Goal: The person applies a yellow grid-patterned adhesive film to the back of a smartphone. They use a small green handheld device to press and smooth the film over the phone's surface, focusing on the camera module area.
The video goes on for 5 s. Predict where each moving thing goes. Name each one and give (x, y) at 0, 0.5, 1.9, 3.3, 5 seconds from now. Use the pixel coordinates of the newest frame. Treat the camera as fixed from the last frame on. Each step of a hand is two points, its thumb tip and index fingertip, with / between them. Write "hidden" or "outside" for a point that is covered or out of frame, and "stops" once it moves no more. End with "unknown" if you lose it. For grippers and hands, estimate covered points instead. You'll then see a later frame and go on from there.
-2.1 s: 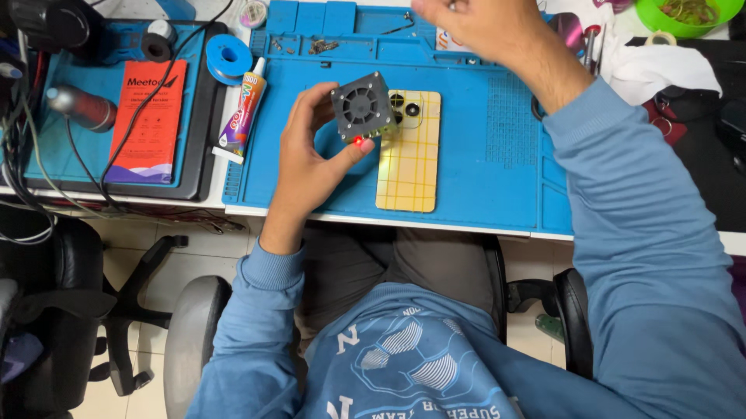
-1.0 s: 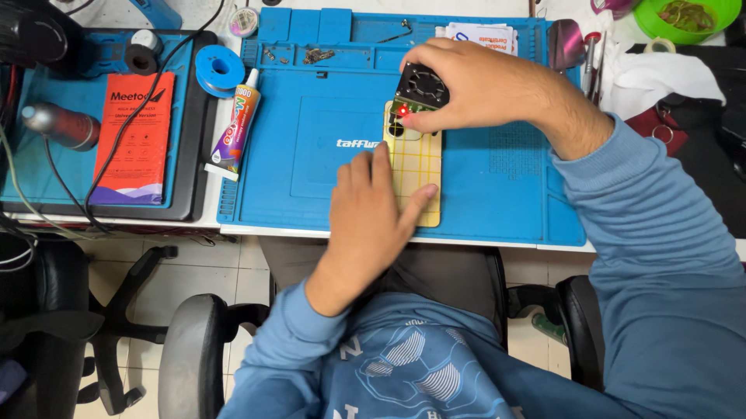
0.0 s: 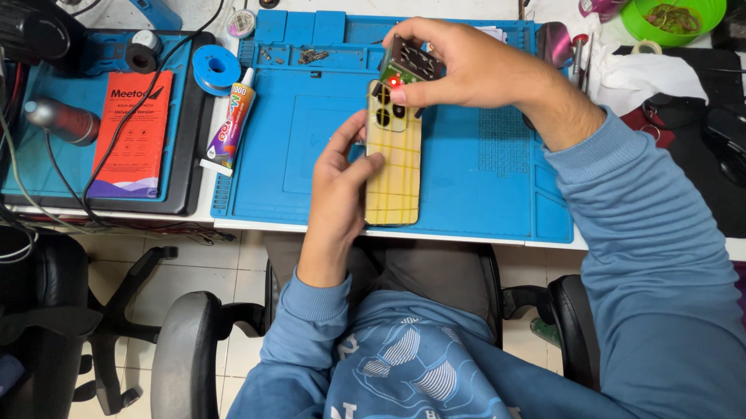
yellow grid-patterned smartphone: (394, 152) (394, 157) (376, 191) (355, 128) (376, 134)
small green and black fan device: (409, 68) (420, 54) (398, 78) (425, 79) (437, 89)
left hand: (378, 160)/(369, 115) (359, 138)/(372, 108) (342, 165)/(372, 100) (308, 127)/(366, 107) (324, 163)/(343, 112)
right hand: (399, 103)/(387, 53) (398, 96)/(390, 28) (400, 117)/(371, 48) (428, 127)/(412, 55) (429, 150)/(414, 67)

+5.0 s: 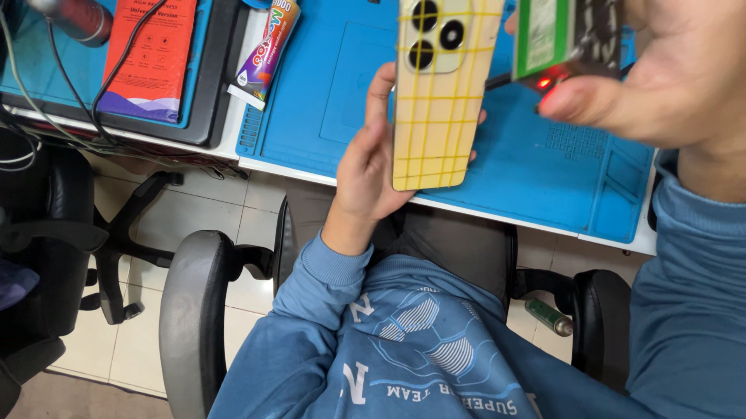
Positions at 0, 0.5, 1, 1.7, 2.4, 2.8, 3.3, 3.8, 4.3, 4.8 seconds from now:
yellow grid-patterned smartphone: (441, 91) (419, 90) (426, 108) (413, 103) (423, 152) (429, 108) (430, 87) (442, 95) (424, 90) (432, 97)
small green and black fan device: (565, 38) (437, 183) (540, 3) (485, 73) (455, 83) (508, 17) (486, 84) (512, 41) (471, 134) (528, 40)
left hand: (377, 118)/(402, 59) (372, 96)/(404, 60) (373, 91)/(448, 80) (368, 91)/(423, 75) (393, 104)/(414, 63) (384, 93)/(426, 62) (385, 74)/(414, 40) (399, 85)/(429, 46) (380, 78)/(406, 37) (387, 78)/(421, 39)
right hand: (535, 119)/(536, 5) (429, 233)/(393, 129) (544, 70)/outside (474, 143)/(451, 73) (450, 145)/(429, 85) (487, 60)/outside (475, 134)/(448, 98) (505, 97)/(491, 60) (479, 177)/(450, 143) (512, 98)/(496, 66)

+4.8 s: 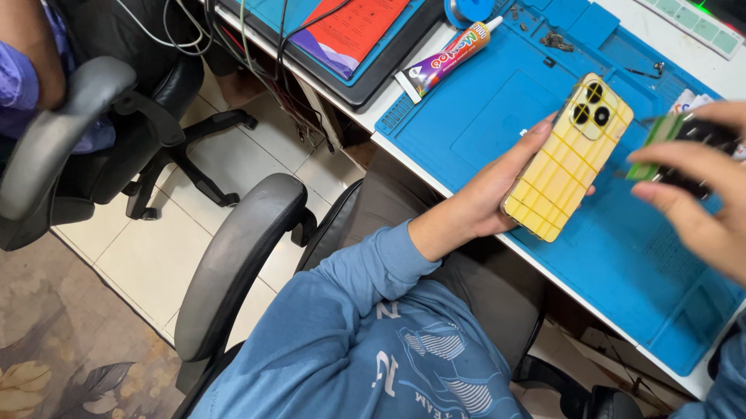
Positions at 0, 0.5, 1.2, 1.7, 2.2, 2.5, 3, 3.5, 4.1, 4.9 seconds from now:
yellow grid-patterned smartphone: (567, 158) (569, 167) (562, 144) (569, 160) (569, 141) (561, 166) (547, 150) (541, 198) (541, 149) (555, 178)
small green and black fan device: (682, 151) (652, 152) (595, 191) (730, 100) (601, 203) (699, 88) (690, 143) (636, 158) (682, 163) (698, 114)
left hand: (543, 125)/(577, 110) (553, 130)/(588, 121) (528, 126)/(562, 120) (545, 123)/(597, 149) (528, 126)/(568, 143) (541, 128)/(583, 145) (519, 114)/(576, 132) (534, 138)/(564, 130) (508, 115)/(567, 127) (536, 136)/(579, 167)
right hand: (639, 191)/(641, 159) (630, 201)/(632, 164) (576, 242)/(565, 205) (667, 137)/(695, 92) (578, 241)/(586, 177) (643, 136)/(680, 78) (652, 177)/(649, 144) (594, 208)/(602, 169) (638, 206)/(638, 169) (639, 166)/(666, 123)

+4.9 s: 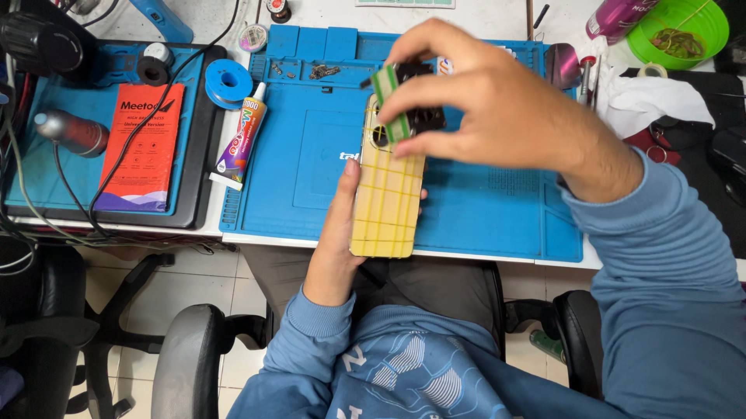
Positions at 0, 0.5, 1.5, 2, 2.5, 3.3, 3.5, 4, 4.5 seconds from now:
yellow grid-patterned smartphone: (389, 178) (363, 166) (379, 171) (359, 161) (387, 173) (357, 160) (365, 155) (367, 165) (360, 157)
small green and black fan device: (408, 101) (436, 133) (432, 68) (426, 186) (404, 99) (416, 185) (401, 185) (431, 73) (406, 186)
left hand: (346, 159)/(405, 156) (315, 153)/(372, 133) (329, 156)/(397, 143) (319, 157)/(356, 131) (342, 161)/(382, 135) (317, 157)/(351, 128) (335, 160)/(359, 129) (317, 152)/(383, 134) (326, 156)/(355, 126)
right hand: (404, 159)/(392, 121) (433, 178)/(415, 152) (423, 120)/(410, 83) (440, 230)/(409, 210) (406, 152)/(384, 110) (427, 233)/(391, 204) (419, 232)/(379, 199) (422, 125)/(400, 79) (422, 234)/(386, 206)

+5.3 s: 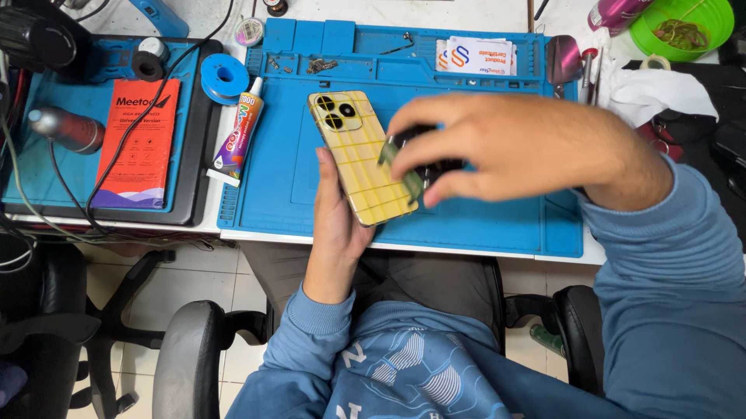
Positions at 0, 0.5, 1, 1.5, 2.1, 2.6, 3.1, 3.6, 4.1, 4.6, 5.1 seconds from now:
yellow grid-patterned smartphone: (362, 158) (379, 166) (357, 158) (381, 163) (374, 146) (379, 153) (385, 153) (371, 147) (374, 168) (359, 155) (384, 161)
small green and black fan device: (422, 161) (398, 101) (423, 168) (409, 90) (429, 165) (434, 99) (419, 116) (436, 134) (379, 127) (429, 154) (398, 109)
left hand: (317, 152)/(364, 128) (332, 152)/(387, 138) (313, 152)/(358, 128) (334, 152)/(383, 131) (335, 143)/(360, 123) (340, 145)/(370, 121) (350, 146)/(377, 120) (330, 144)/(364, 123) (330, 151)/(367, 127) (315, 148)/(369, 129) (343, 153)/(374, 123)
right hand: (432, 206)/(400, 179) (408, 151)/(381, 117) (433, 211)/(404, 191) (411, 142)/(391, 108) (443, 203)/(413, 180) (446, 140)/(420, 113) (441, 152)/(411, 127) (445, 171)/(417, 148) (394, 177)/(368, 149) (433, 193)/(410, 170) (409, 159)/(384, 127)

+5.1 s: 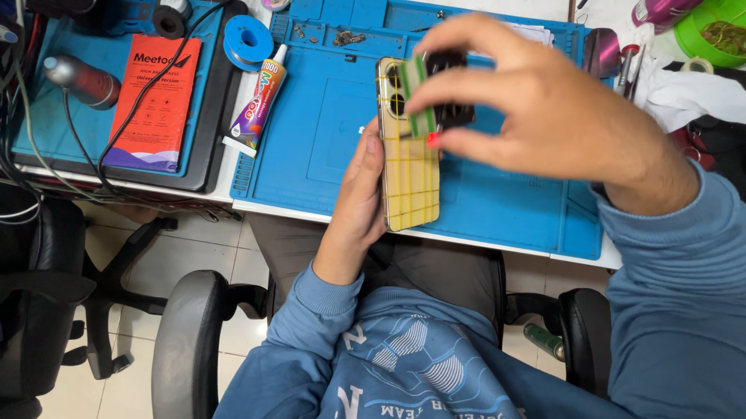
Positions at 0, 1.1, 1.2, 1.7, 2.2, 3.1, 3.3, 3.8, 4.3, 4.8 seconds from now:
yellow grid-patterned smartphone: (408, 148) (384, 139) (381, 138) (409, 151) (388, 140) (401, 149) (390, 143) (405, 161) (386, 144) (377, 125)
small green and black fan device: (437, 93) (442, 149) (432, 175) (433, 77) (463, 114) (477, 42) (465, 111) (419, 122) (471, 94) (409, 175)
left hand: (367, 136)/(400, 107) (338, 128)/(389, 110) (340, 130)/(381, 107) (373, 142)/(399, 112) (341, 130)/(392, 111) (355, 134)/(405, 116) (346, 132)/(396, 115) (368, 142)/(389, 113) (337, 132)/(406, 121) (364, 143)/(370, 110)
right hand: (441, 148)/(420, 111) (459, 194)/(430, 166) (453, 216)/(421, 192) (444, 130)/(418, 97) (466, 158)/(441, 129) (468, 95)/(455, 54) (468, 154)/(445, 128) (435, 172)/(408, 143) (464, 139)/(443, 109) (426, 217)/(391, 195)

